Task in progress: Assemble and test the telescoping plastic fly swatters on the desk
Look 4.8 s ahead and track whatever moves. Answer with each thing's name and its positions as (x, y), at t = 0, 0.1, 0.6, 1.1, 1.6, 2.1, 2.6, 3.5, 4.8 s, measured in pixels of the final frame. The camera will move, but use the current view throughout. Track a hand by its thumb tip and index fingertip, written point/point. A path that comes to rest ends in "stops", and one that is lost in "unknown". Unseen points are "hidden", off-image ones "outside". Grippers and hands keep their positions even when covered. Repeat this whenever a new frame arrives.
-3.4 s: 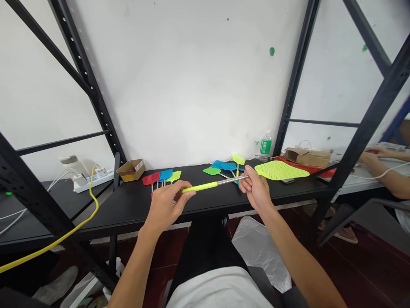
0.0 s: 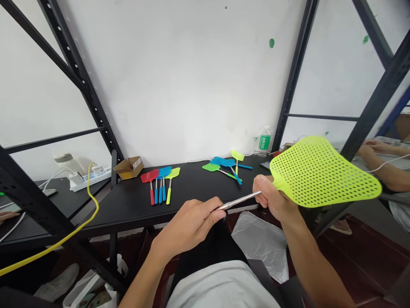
neon yellow telescoping fly swatter: (272, 188) (274, 187) (276, 186) (281, 182) (287, 182) (282, 177) (281, 179) (270, 187) (264, 185)
left hand: (224, 211)/(216, 222) (223, 212)/(216, 223) (220, 211)/(211, 222) (215, 210)/(206, 220) (212, 211)/(201, 222) (208, 209)/(198, 220) (211, 209)/(204, 219) (212, 202)/(210, 212) (200, 201)/(196, 213)
right hand: (255, 175)/(267, 204) (258, 174)/(271, 202) (275, 166)/(284, 197) (297, 157)/(306, 187) (325, 153)/(336, 179) (310, 152)/(311, 181) (268, 168)/(276, 197) (240, 186)/(259, 210) (266, 178)/(279, 200)

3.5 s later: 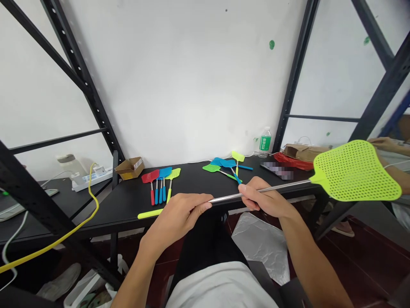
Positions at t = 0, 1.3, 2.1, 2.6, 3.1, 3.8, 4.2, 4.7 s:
neon yellow telescoping fly swatter: (269, 188) (264, 187) (266, 189) (274, 193) (274, 198) (267, 187) (263, 185) (261, 184)
left hand: (211, 202)/(209, 213) (199, 202)/(195, 213) (206, 203)/(202, 212) (211, 207)/(214, 208) (211, 206)/(208, 216) (193, 202)/(190, 211) (185, 201)/(180, 211) (181, 204)/(172, 213)
right hand: (239, 187)/(258, 211) (265, 179)/(279, 201) (230, 193)/(239, 214) (222, 197)/(226, 215) (222, 202)/(222, 218) (250, 187)/(250, 204) (262, 181)/(262, 198) (265, 179)/(264, 196)

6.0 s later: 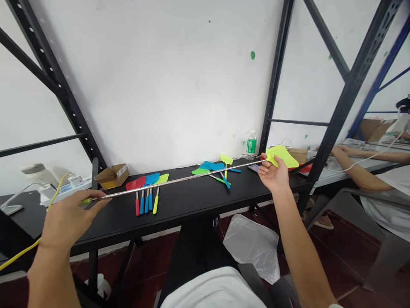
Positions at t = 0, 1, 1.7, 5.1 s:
neon yellow telescoping fly swatter: (189, 178) (191, 182) (180, 190) (181, 189)
left hand: (109, 197)/(102, 196) (78, 199)/(73, 193) (74, 203)/(65, 204) (121, 201)/(114, 213)
right hand: (273, 155)/(267, 155) (292, 159)/(283, 158) (279, 166)/(275, 161) (238, 172)/(238, 164)

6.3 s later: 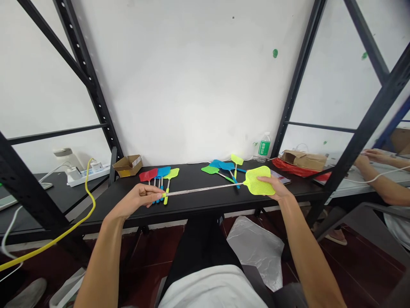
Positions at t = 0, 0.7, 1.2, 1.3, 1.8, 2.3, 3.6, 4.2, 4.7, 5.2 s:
neon yellow telescoping fly swatter: (210, 188) (212, 190) hidden hidden (203, 186) (215, 185) (223, 174) (219, 169) stops
neon yellow telescoping fly swatter: (168, 184) (168, 184) (168, 184) (168, 184) (168, 184) (168, 184) (173, 184) (194, 186) (218, 179) (224, 191)
left hand: (162, 196)/(165, 196) (191, 194)/(192, 197) (191, 197)/(193, 197) (188, 199)/(191, 196) (191, 195)/(190, 194) (215, 213)/(220, 199) (180, 199)/(180, 195) (179, 198)/(182, 196) (195, 194)/(198, 191) (211, 203)/(209, 206)
right hand: (257, 178)/(250, 173) (232, 184)/(227, 181) (235, 186)/(229, 185) (238, 187)/(232, 184) (235, 179)/(232, 173) (217, 200)/(212, 191) (228, 190)/(229, 189) (226, 190)/(227, 184) (221, 182)/(214, 183) (219, 179)/(215, 196)

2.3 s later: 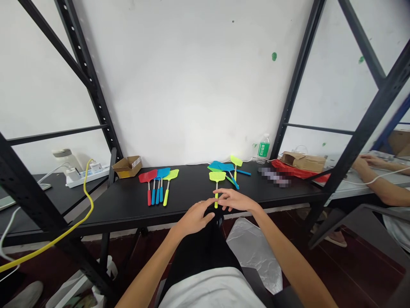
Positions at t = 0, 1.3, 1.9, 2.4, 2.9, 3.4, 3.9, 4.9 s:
neon yellow telescoping fly swatter: (217, 187) (223, 176) (221, 172) stops
neon yellow telescoping fly swatter: (168, 186) (173, 185) (194, 188) (218, 180) (224, 192) (227, 194) (230, 194) (213, 185)
left hand: (214, 214)/(220, 200) (180, 200)/(180, 197) (179, 199)/(182, 197) (195, 195)/(198, 192) (211, 204)/(209, 208) (217, 203)/(211, 218) (220, 204)/(215, 220) (199, 196)/(197, 203)
right hand: (217, 202)/(212, 192) (228, 191)/(229, 191) (226, 191)/(227, 185) (221, 183)/(214, 185) (219, 180)/(215, 197) (219, 183)/(228, 199) (223, 181)/(232, 198) (241, 174)/(237, 171)

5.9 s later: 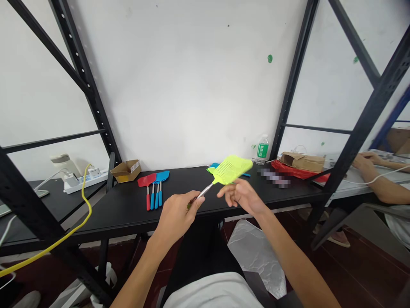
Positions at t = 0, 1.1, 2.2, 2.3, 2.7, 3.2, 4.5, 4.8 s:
neon yellow telescoping fly swatter: (213, 184) (232, 193) (222, 196) (222, 195) (222, 200) (225, 195) (238, 200) (230, 200)
left hand: (202, 199)/(202, 205) (218, 209)/(210, 226) (208, 203)/(209, 211) (208, 203)/(210, 210) (210, 209)/(213, 206) (203, 202)/(203, 209) (207, 210)/(210, 215) (197, 209)/(196, 219)
right hand: (231, 186)/(221, 185) (233, 178)/(242, 193) (247, 171)/(234, 186) (246, 172)/(232, 189) (216, 189)/(226, 210) (220, 186)/(230, 206) (217, 199)/(229, 220) (223, 196)/(230, 215)

